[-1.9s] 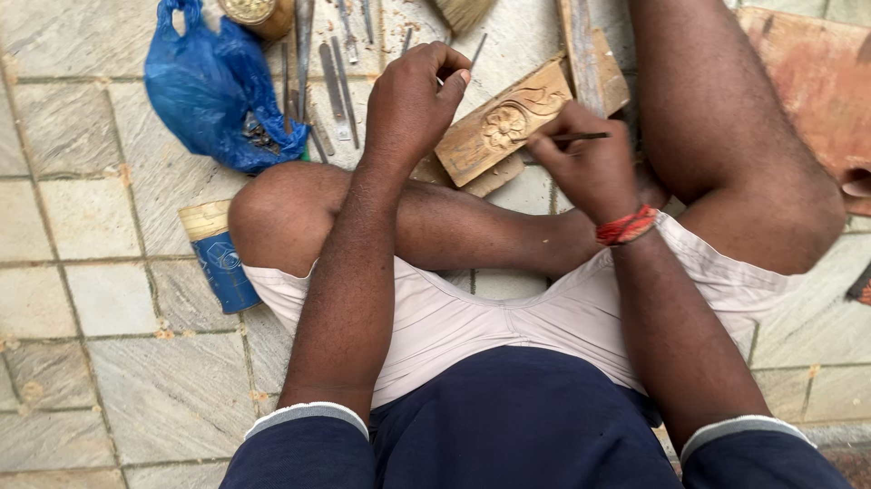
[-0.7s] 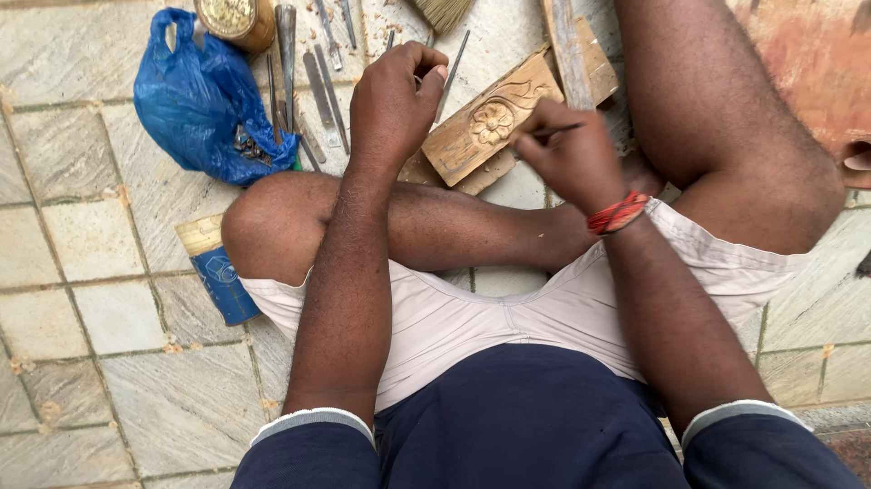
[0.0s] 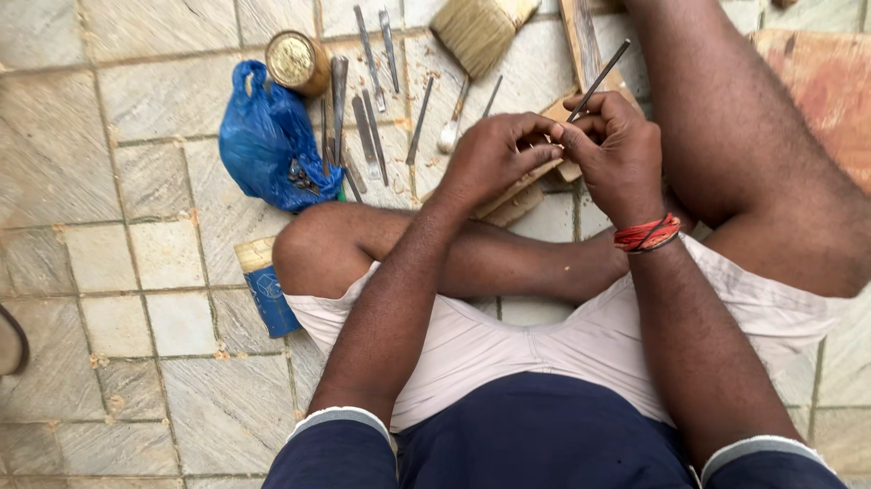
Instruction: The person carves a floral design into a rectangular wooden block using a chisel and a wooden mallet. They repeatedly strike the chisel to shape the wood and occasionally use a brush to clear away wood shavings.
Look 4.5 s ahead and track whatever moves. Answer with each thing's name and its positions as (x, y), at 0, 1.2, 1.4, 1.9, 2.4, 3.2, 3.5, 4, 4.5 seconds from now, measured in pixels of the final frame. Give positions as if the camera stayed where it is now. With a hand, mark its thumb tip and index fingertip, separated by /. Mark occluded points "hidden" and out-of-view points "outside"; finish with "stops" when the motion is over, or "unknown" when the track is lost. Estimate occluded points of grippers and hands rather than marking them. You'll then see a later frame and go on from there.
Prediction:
flat wooden mallet stick: (582, 48) (582, 48) (582, 48) (591, 84) (591, 82) (579, 56) (581, 59) (609, 80) (614, 134)
thin metal chisel: (596, 84) (515, 50) (515, 50) (515, 50) (515, 50) (515, 50) (515, 50) (515, 50) hidden
dark steel carving chisel: hidden hidden hidden hidden hidden hidden hidden (434, 80) (511, 133)
left hand: (555, 151)/(554, 133) (427, 104)/(414, 102) (430, 123)/(408, 114) (429, 104)/(421, 104) (420, 98)/(412, 98) (355, 59)/(349, 51) (367, 70)/(355, 74) (446, 74)/(430, 47) (512, 142)/(514, 132)
right hand: (557, 124)/(574, 107) (539, 43)/(539, 23) (611, 73)/(617, 46) (589, 164)/(610, 114) (584, 139)/(618, 89) (591, 142)/(622, 92) (589, 139)/(619, 92) (601, 111)/(629, 71) (621, 152)/(631, 107)

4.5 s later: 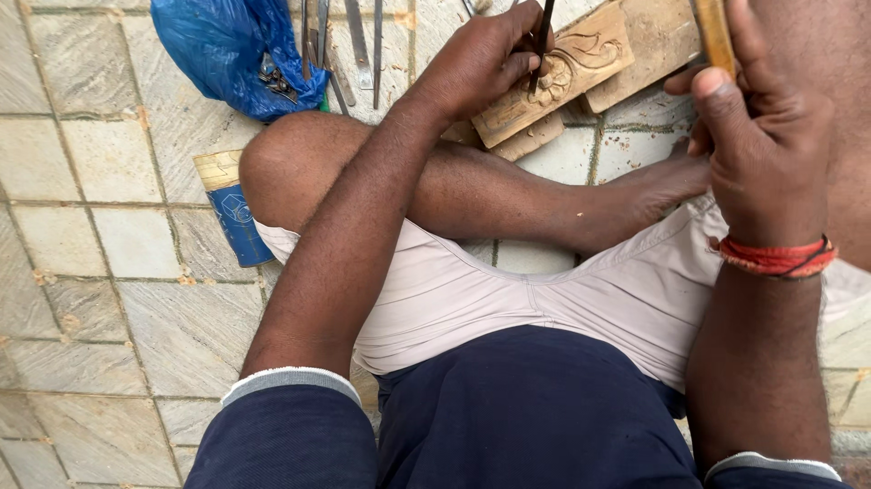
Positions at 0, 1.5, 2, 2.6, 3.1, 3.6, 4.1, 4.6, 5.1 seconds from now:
flat wooden mallet stick: (714, 34) (678, 63) (674, 69) (688, 80) (596, 56) (723, 79) (702, 93) (667, 97) (662, 97)
dark steel carving chisel: (542, 41) (548, 56) (551, 53) (546, 55) (543, 46) (539, 38) (549, 50) (561, 57) (566, 57)
left hand: (541, 53)/(545, 39) (546, 73)/(552, 54) (542, 70)/(546, 54) (540, 69)/(543, 61) (534, 80)/(546, 68) (542, 61)/(531, 43) (542, 72)/(539, 41) (547, 76)/(564, 31) (544, 75)/(557, 41)
right hand: (701, 68)/(727, 2) (665, 113)/(680, 54) (653, 119)/(683, 48) (655, 128)/(708, 59) (615, 146)/(644, 84) (698, 107)/(747, 52) (677, 130)/(724, 74) (650, 143)/(697, 95) (646, 156)/(691, 101)

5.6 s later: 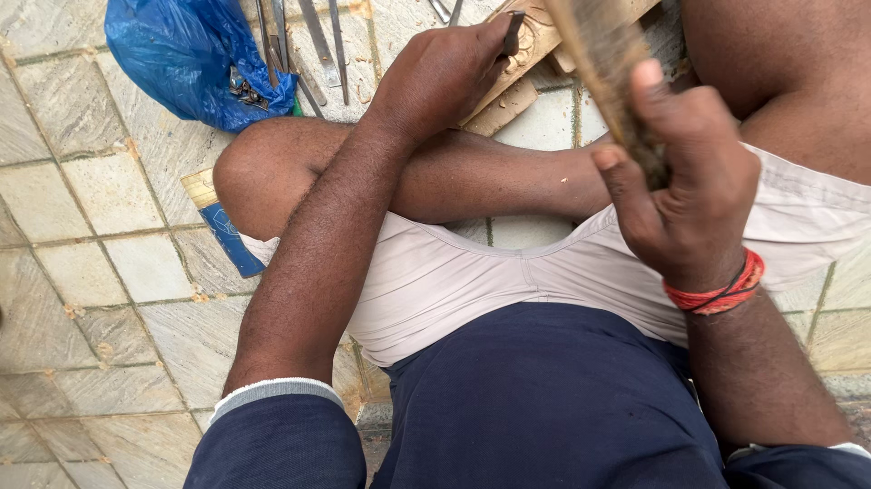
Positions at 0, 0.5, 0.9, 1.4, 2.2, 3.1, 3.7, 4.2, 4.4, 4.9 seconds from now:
flat wooden mallet stick: (603, 57) (721, 58) (722, 64) (745, 64) (797, 80) (592, 28) (700, 44) (727, 48) (731, 56) (710, 63)
dark steel carving chisel: (513, 33) (488, 21) (499, 35) (462, 24) (485, 28) (511, 18) (522, 33) (489, 36) (486, 39) (496, 19)
left hand: (504, 58)/(505, 37) (497, 53)/(485, 32) (499, 60)/(490, 37) (491, 42)/(488, 37) (499, 59)/(491, 29) (506, 54)/(506, 13) (534, 55)/(522, 28) (506, 67)/(495, 51) (508, 69)/(497, 49) (509, 52)/(499, 31)
right hand: (592, 142)/(631, 76) (689, 139)/(769, 51) (689, 153)/(775, 62) (706, 147)/(781, 41) (742, 188)/(809, 73) (621, 120)/(636, 40) (700, 124)/(733, 47) (716, 122)/(753, 46) (715, 137)/(756, 60) (701, 147)/(749, 65)

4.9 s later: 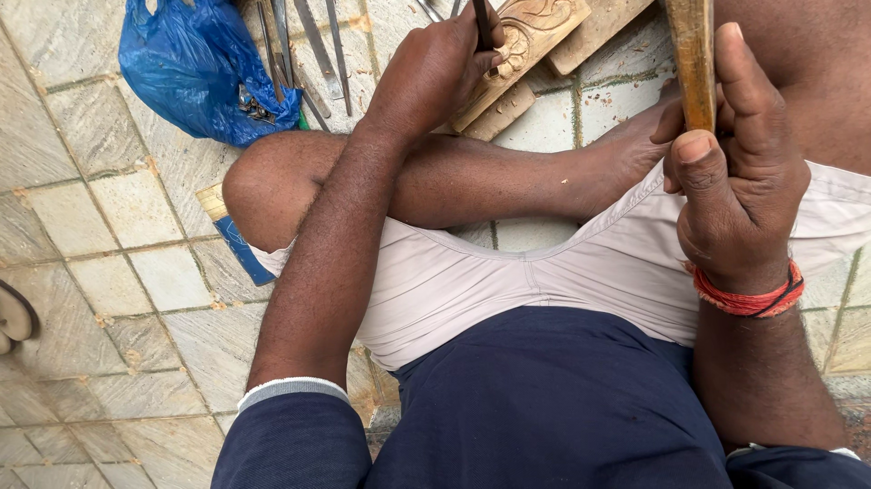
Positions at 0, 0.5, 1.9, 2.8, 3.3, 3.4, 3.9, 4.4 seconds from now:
flat wooden mallet stick: (693, 57) (652, 67) (692, 39) (684, 43) (547, 33) (538, 31) (556, 25) (505, 29)
dark steel carving chisel: (483, 24) (504, 41) (420, 34) (447, 24) (459, 27) stops
left hand: (498, 56)/(488, 35) (489, 61)/(490, 41) (446, 22)/(445, 24) (475, 37)/(462, 26) (481, 41)/(462, 25) (482, 42)/(461, 23) (477, 39)/(463, 28) (477, 42)/(457, 34)
right hand: (689, 142)/(734, 56) (629, 143)/(669, 73) (685, 112)/(725, 35) (680, 104)/(702, 17) (591, 90)/(598, 3) (575, 84)/(578, 1) (576, 81)/(575, 33) (553, 59)/(535, 26)

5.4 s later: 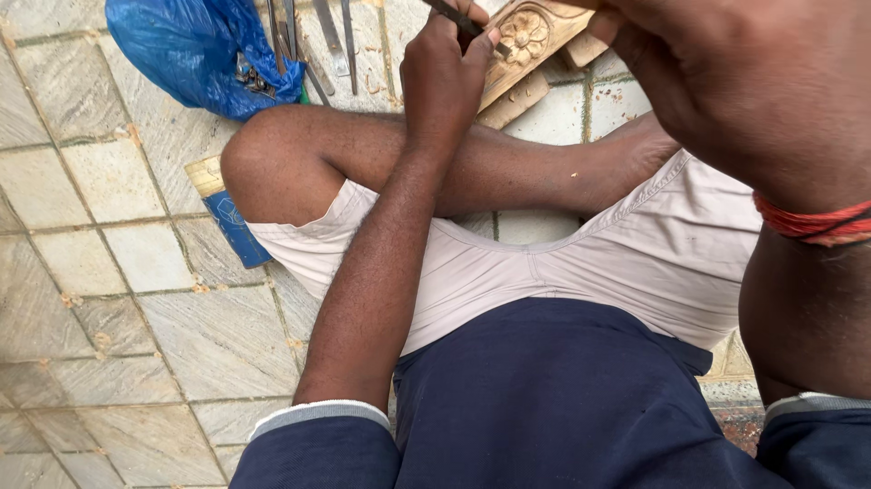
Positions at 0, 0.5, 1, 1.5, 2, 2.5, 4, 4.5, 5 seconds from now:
flat wooden mallet stick: (582, 4) (573, 9) (457, 10) (517, 2) (537, 5) (714, 14) (780, 41) (708, 44) (757, 42)
dark steel carving chisel: (464, 23) (470, 27) (481, 36) (459, 28) (457, 33) (449, 41) (582, 48) (598, 36) (602, 42)
left hand: (494, 33)/(480, 28) (495, 33)/(480, 29) (498, 40)/(469, 50) (497, 34)/(471, 46) (457, 12)/(471, 11) (438, 21)/(456, 2) (652, 31)/outside (650, 32)/(644, 9) (647, 39)/(643, 30)
right hand: (598, 47)/(589, 14) (615, 59)/(601, 23) (583, 51)/(577, 10) (576, 19)/outside (619, 32)/outside (723, 62)/(735, 13) (796, 71)/(789, 25) (715, 113)/(765, 63) (712, 126)/(773, 72)

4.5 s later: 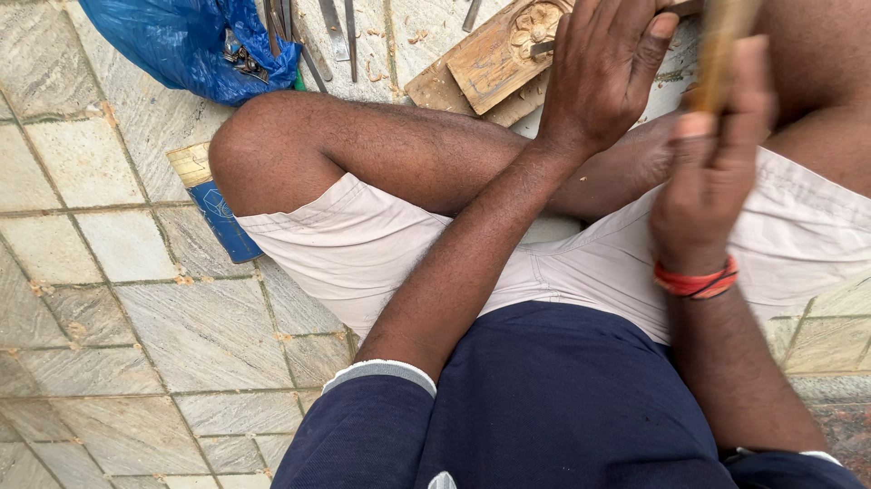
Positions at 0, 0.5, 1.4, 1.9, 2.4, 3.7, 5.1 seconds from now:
flat wooden mallet stick: (724, 48) (775, 51) (707, 55) (772, 64) (720, 60) (725, 51) (821, 57)
dark steel carving chisel: (612, 27) (620, 33) (615, 39) (616, 43) (608, 60) (598, 73) (612, 60)
left hand: (667, 29)/(661, 4) (669, 36)/(661, 26) (668, 36)/(661, 30) (673, 48)/(659, 44) (680, 49)/(661, 53) (653, 95)/(639, 86) (672, 52)/(665, 59)
right hand: (724, 119)/(775, 73) (722, 131)/(783, 82) (687, 133)/(736, 91) (696, 150)/(770, 109) (671, 151)/(746, 99) (623, 189)/(714, 129) (699, 167)/(780, 134)

